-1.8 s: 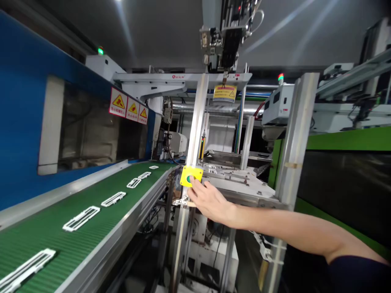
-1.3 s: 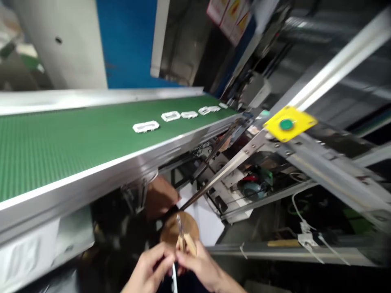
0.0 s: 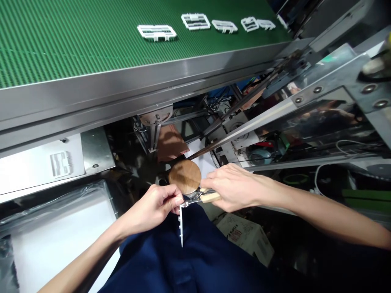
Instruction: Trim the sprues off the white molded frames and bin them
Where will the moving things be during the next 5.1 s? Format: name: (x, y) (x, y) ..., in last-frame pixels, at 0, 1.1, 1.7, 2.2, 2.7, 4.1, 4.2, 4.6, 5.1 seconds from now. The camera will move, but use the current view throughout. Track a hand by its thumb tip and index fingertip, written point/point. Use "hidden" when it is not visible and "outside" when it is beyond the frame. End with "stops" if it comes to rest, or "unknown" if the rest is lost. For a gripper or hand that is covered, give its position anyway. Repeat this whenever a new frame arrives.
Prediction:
side cutters with cream handles: (200, 196) (204, 179) (203, 180) (206, 171) hidden (194, 156) (192, 156) (191, 156) (189, 155)
white molded plastic frame: (181, 225) (173, 191) (174, 191) (176, 188) (178, 187) (168, 183) (168, 183) stops
left hand: (184, 199)/(180, 208) (172, 177)/(187, 173) (173, 178)/(188, 176) (174, 175)/(189, 172) (175, 175)/(189, 175) (165, 173)/(178, 165) stops
right hand: (213, 198)/(213, 193) (208, 184)/(206, 176) (208, 182)/(208, 178) (208, 175)/(211, 178) unknown

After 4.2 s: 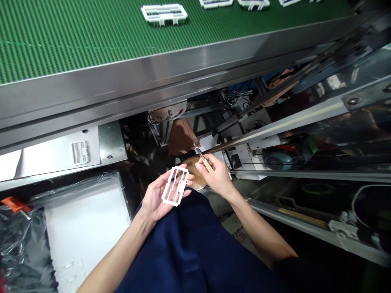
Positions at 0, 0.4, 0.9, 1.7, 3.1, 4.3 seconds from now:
side cutters with cream handles: (203, 159) (202, 159) (200, 158) (199, 153) outside (101, 17)
white molded plastic frame: (175, 186) (174, 184) (174, 183) (182, 185) (153, 196) (135, 205)
white molded plastic frame: (164, 14) (164, 14) (164, 14) (164, 14) (164, 14) (131, 58)
left hand: (173, 174)/(186, 166) (172, 173)/(186, 165) (172, 171)/(185, 165) (179, 174)/(181, 163) (150, 181)/(155, 172) (138, 171)/(140, 179)
right hand: (198, 164)/(199, 163) (197, 164)/(198, 163) (194, 164)/(195, 166) (192, 160)/(190, 162) outside (132, 54)/(120, 30)

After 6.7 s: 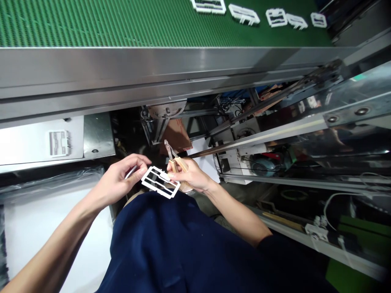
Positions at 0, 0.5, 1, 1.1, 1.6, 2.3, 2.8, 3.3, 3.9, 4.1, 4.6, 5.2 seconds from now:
side cutters with cream handles: (174, 158) (167, 187) (175, 195) (175, 194) (174, 195) (175, 177) (172, 172) (175, 179) (173, 179) (174, 178) (175, 165) (179, 163)
white molded plastic frame: (131, 172) (125, 207) (138, 201) (139, 201) (143, 201) (140, 205) (138, 208) (139, 215) (139, 212) (139, 211) (142, 205) (140, 189)
white molded plastic frame: (161, 181) (153, 215) (156, 215) (156, 215) (159, 216) (162, 198) (151, 196) (138, 202) (137, 199) (137, 199) (140, 190) (156, 171)
left hand: (149, 171)/(146, 176) (147, 203)/(150, 207) (150, 200)/(146, 208) (150, 199)/(146, 208) (153, 200)/(149, 208) (153, 178)/(154, 187) (140, 181)/(157, 174) (134, 182)/(154, 180) (136, 181)/(154, 178) (137, 180)/(154, 177) (135, 171)/(150, 167) (132, 162)/(149, 158)
right hand: (168, 178)/(170, 171) (162, 201)/(162, 194) (189, 193)/(185, 187) (189, 193)/(185, 187) (192, 187)/(186, 188) (164, 195)/(172, 189) (158, 188)/(166, 188) (181, 183)/(179, 175) (179, 182)/(178, 176) (179, 181)/(179, 177) (173, 172)/(177, 175) (166, 179)/(171, 178)

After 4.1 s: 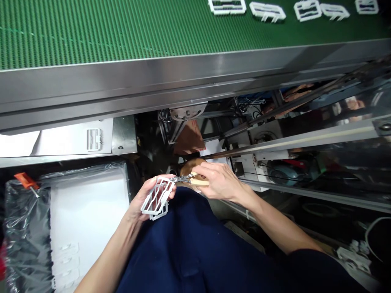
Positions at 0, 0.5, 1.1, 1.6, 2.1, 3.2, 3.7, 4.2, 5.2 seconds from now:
side cutters with cream handles: (191, 179) (193, 167) (197, 165) (159, 204) (193, 156) outside outside outside (192, 149)
white molded plastic frame: (159, 208) (162, 202) (160, 187) (170, 180) (168, 189) hidden hidden (158, 174) (151, 196)
white molded plastic frame: (158, 196) (159, 187) (175, 171) (172, 177) (167, 185) hidden hidden (161, 174) (153, 195)
white molded plastic frame: (227, 6) (227, 6) (227, 6) (227, 6) (227, 6) outside (229, 3) outside (181, 179)
left hand: (158, 178)/(173, 177) (156, 169)/(169, 166) (154, 160)/(169, 158) (171, 160)/(178, 161) (162, 161)/(176, 163) unknown
right hand: (196, 183)/(196, 179) (191, 174)/(195, 177) (185, 180)/(189, 179) (175, 200)/(172, 197) (190, 162)/(190, 160) outside outside outside (186, 155)/(186, 161)

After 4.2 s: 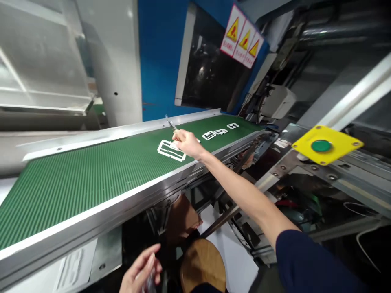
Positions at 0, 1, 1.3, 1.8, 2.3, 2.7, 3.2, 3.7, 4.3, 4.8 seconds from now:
side cutters with cream handles: (176, 131) (176, 237) (177, 236) (173, 251) (161, 262) (157, 266) (158, 268) stops
white molded plastic frame: (148, 284) outside outside outside outside outside outside outside outside outside
white molded plastic frame: (151, 283) outside outside outside outside outside outside outside outside outside
white molded plastic frame: (172, 151) (173, 283) (173, 281) outside outside outside outside outside outside outside
left hand: (152, 252)/(156, 244) (157, 277)/(154, 290) (158, 277)/(154, 289) (154, 282)/(150, 291) outside outside outside outside outside outside
right hand: (176, 146)/(174, 144) (172, 246)/(174, 253) (173, 245)/(175, 253) (172, 281)/(173, 268) outside/(162, 283) outside/(159, 287) outside/(160, 290) outside outside outside

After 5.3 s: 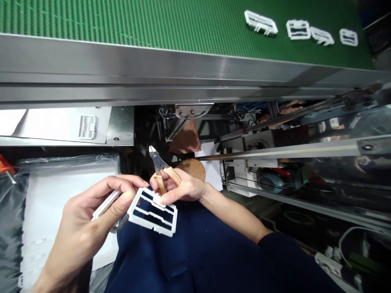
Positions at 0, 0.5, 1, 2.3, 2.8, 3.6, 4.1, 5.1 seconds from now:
side cutters with cream handles: (162, 168) (148, 174) (141, 176) (136, 183) (136, 182) (152, 186) (167, 192) (179, 166)
white molded plastic frame: (112, 212) (97, 225) (88, 231) (116, 208) (115, 209) (115, 207) (122, 208) (129, 216)
white molded plastic frame: (114, 212) (99, 226) (89, 232) (118, 207) (116, 208) (116, 208) (123, 209) (130, 215)
white molded plastic frame: (153, 212) (141, 218) (135, 221) (131, 214) (130, 215) (144, 215) (146, 218) (150, 204)
left hand: (134, 196)/(132, 198) (117, 205)/(117, 206) (113, 204)/(111, 208) (119, 194)/(120, 194) (119, 195)/(120, 195) (134, 198)/(132, 204) (142, 199)/(142, 206) (149, 192)/(155, 182)
right hand: (162, 207)/(158, 190) (150, 213)/(146, 196) (145, 214)/(140, 200) (132, 216)/(136, 198) (134, 216)/(137, 198) (152, 206)/(151, 195) (185, 191)/(173, 186) (183, 172)/(188, 171)

